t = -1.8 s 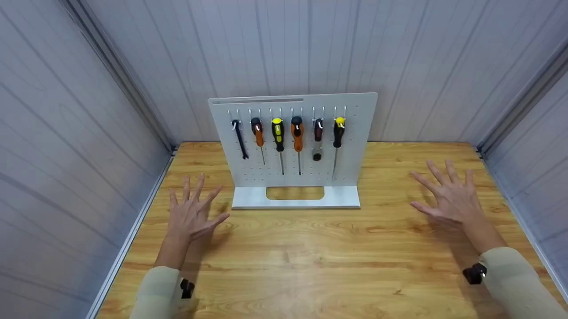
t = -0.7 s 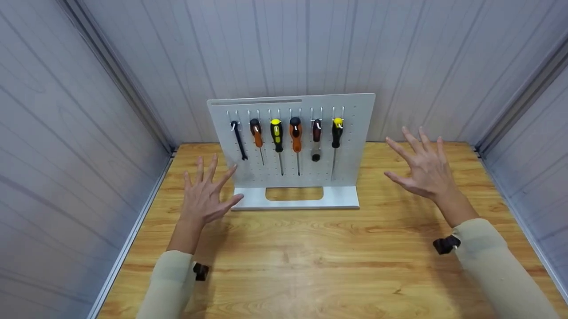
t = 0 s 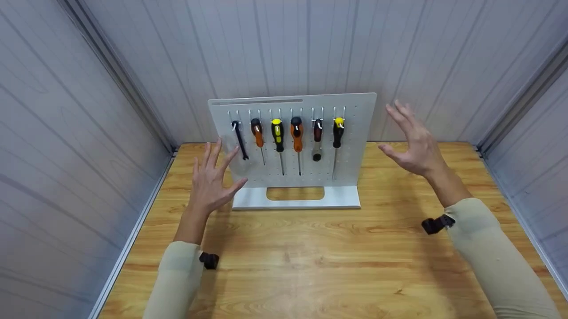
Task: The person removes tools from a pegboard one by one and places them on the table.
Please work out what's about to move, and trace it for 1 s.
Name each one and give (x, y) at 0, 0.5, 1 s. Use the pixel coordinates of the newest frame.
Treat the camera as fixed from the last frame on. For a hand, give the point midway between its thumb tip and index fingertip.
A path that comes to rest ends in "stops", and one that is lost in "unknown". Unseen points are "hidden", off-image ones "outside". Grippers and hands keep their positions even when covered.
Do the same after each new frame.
left hand: (239, 162) (233, 146) (235, 137)
right hand: (381, 126) (374, 106) (367, 95)

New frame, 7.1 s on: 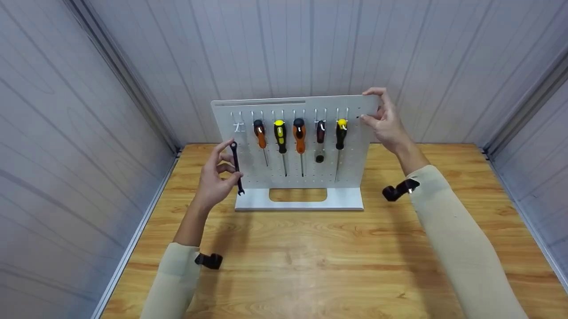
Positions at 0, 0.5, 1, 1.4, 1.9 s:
dark purple wrench: (237, 168) (232, 178) (230, 187) (232, 197) (233, 211)
left hand: (234, 156) (229, 166) (226, 176) (230, 184) (231, 199)

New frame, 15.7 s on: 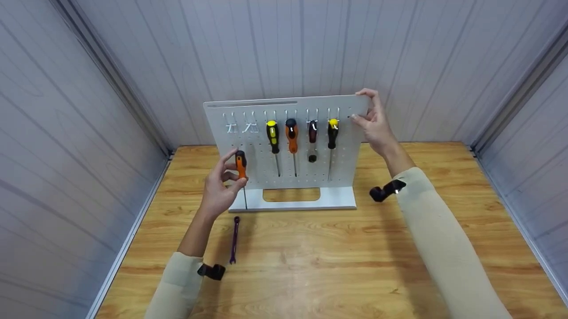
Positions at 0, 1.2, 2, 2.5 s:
small orange and black screwdriver: (243, 178) (247, 200) (249, 218) (249, 226)
left hand: (240, 163) (246, 190) (248, 202) (248, 211)

